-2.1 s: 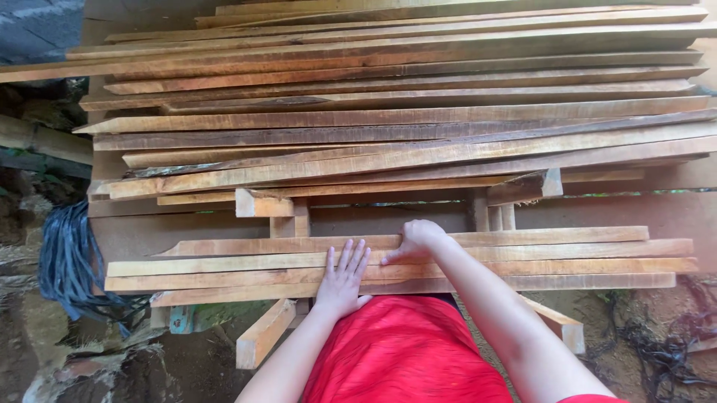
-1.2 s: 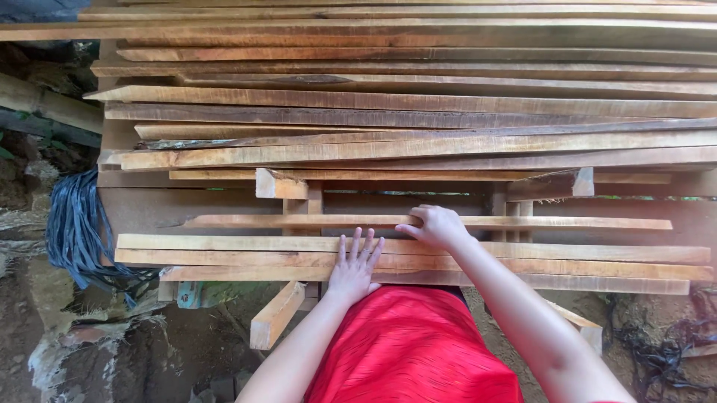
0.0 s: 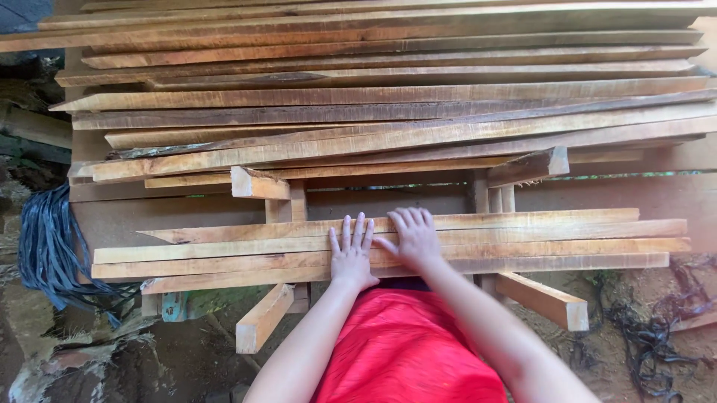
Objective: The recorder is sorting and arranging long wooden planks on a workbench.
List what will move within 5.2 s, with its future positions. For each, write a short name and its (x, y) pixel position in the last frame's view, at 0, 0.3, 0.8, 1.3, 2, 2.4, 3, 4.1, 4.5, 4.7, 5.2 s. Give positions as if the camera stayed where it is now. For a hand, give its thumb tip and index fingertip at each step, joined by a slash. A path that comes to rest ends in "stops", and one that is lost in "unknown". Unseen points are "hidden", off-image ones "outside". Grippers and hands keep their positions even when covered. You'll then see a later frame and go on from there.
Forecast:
extra-long wooden plank: (353, 25) (353, 25) (353, 25) (353, 25) (353, 25) (353, 25) (353, 25) (420, 60) (431, 267) (416, 300) (414, 306)
left hand: (377, 283)/(370, 221) (377, 281)/(370, 217) (378, 280)/(371, 214) (381, 286)/(372, 217) (386, 279)/(368, 214) (381, 259)/(366, 206) (326, 69)/(294, 24) (350, 82)/(347, 52) (369, 273)/(361, 247) (369, 302)/(362, 278) (375, 311)/(364, 286)
right hand: (376, 248)/(394, 222) (387, 261)/(401, 210) (401, 243)/(424, 209) (400, 245)/(424, 210) (402, 263)/(424, 216) (396, 248)/(420, 205) (391, 66)/(412, 17) (494, 88)/(509, 47) (466, 269)/(476, 238) (465, 297)/(472, 268) (463, 304)/(470, 275)

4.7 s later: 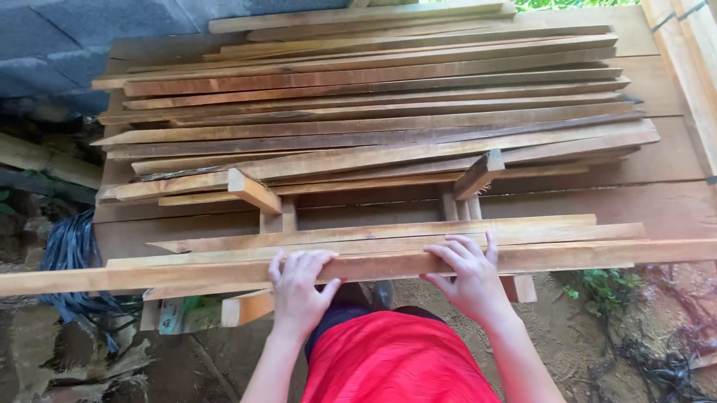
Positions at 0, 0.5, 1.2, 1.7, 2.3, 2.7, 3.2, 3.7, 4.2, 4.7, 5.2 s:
left hand: (339, 281)/(333, 257) (346, 291)/(336, 268) (351, 284)/(341, 257) (355, 290)/(347, 254) (364, 286)/(363, 241) (362, 281)/(361, 262) (370, 282)/(360, 267) (362, 282)/(359, 264) (361, 282)/(360, 261) (371, 278)/(362, 259) (361, 286)/(356, 267)
right hand: (427, 277)/(430, 248) (426, 285)/(431, 258) (407, 281)/(413, 258) (397, 282)/(403, 260) (389, 281)/(393, 259) (391, 281)/(394, 259) (384, 280)/(395, 263) (385, 283)/(397, 261) (389, 281)/(394, 259) (381, 280)/(393, 259) (388, 286)/(393, 266)

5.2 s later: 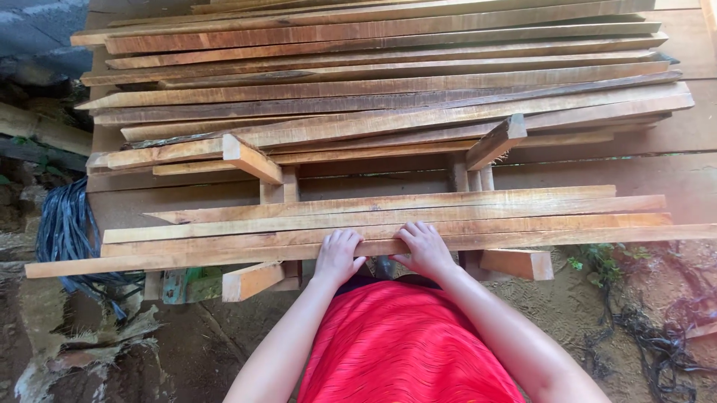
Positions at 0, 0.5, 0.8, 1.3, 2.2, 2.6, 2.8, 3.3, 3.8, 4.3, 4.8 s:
pale tapered wooden plank: (395, 123) (395, 123) (395, 123) (395, 123) (395, 123) (381, 131) (376, 114) (382, 169) (386, 215) (387, 235) (384, 236)
left hand: (365, 259)/(360, 240) (381, 259)/(364, 235) (376, 261)/(362, 236) (379, 258)/(363, 243) (357, 159)/(345, 128) (355, 148)/(349, 129) (355, 127)/(347, 107) (350, 189)/(340, 162) (356, 230)/(349, 213) (358, 255)/(346, 227) (369, 259)/(347, 225)
right hand: (393, 259)/(398, 239) (383, 241)/(403, 210) (368, 221)/(395, 189) (365, 219)/(396, 209) (391, 142)/(408, 110) (399, 139)/(409, 119) (403, 130)/(413, 107) (409, 180)/(427, 156) (400, 226)/(408, 207) (400, 242)/(405, 225) (396, 241)/(405, 227)

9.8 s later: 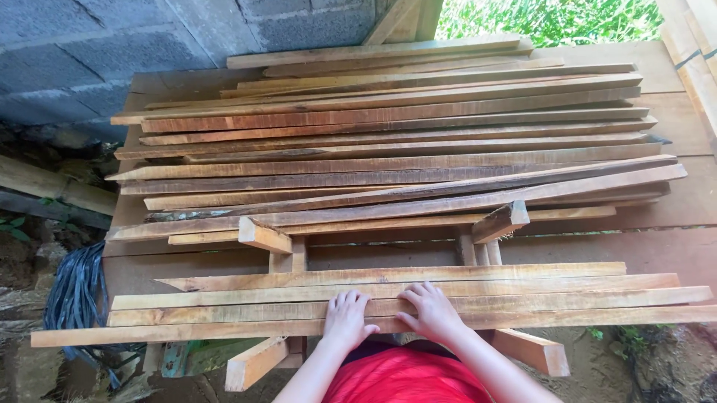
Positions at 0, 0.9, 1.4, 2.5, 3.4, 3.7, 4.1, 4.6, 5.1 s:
tan square-ended wooden plank: (378, 100) (378, 100) (378, 100) (378, 100) (378, 100) (378, 100) (378, 100) (376, 99) (376, 118)
left hand: (376, 331)/(367, 299) (377, 333)/(368, 296) (383, 345)/(370, 298) (384, 300)/(368, 286) (354, 185)/(336, 160) (344, 152)/(331, 132) (340, 139)/(324, 112) (337, 133)/(320, 108) (326, 143)/(320, 116)
right hand: (400, 318)/(403, 299) (392, 316)/(401, 300) (396, 298)/(406, 283) (383, 266)/(396, 261) (415, 182)/(431, 154) (417, 149)/(430, 125) (418, 129)/(434, 103) (406, 130)/(433, 95) (426, 133)/(435, 116)

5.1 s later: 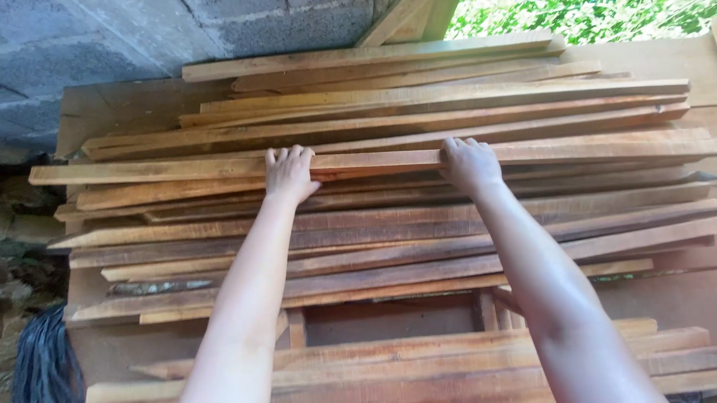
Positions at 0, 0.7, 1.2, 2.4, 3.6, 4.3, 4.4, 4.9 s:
tan square-ended wooden plank: (379, 161) outside (406, 378) (411, 380) (411, 376) (410, 378) (408, 379) (408, 385)
left hand: (319, 184)/(310, 150) (339, 368)/(333, 344) (361, 367)/(352, 347) (374, 378)/(363, 347) (373, 380)/(364, 340) (374, 380)/(365, 330) (374, 377)/(365, 328) (395, 397)/(363, 338)
right hand: (438, 171)/(449, 150) (479, 365)/(499, 336) (438, 367)/(443, 348) (425, 380)/(437, 349) (423, 380)/(433, 355) (417, 375)/(423, 353) stops

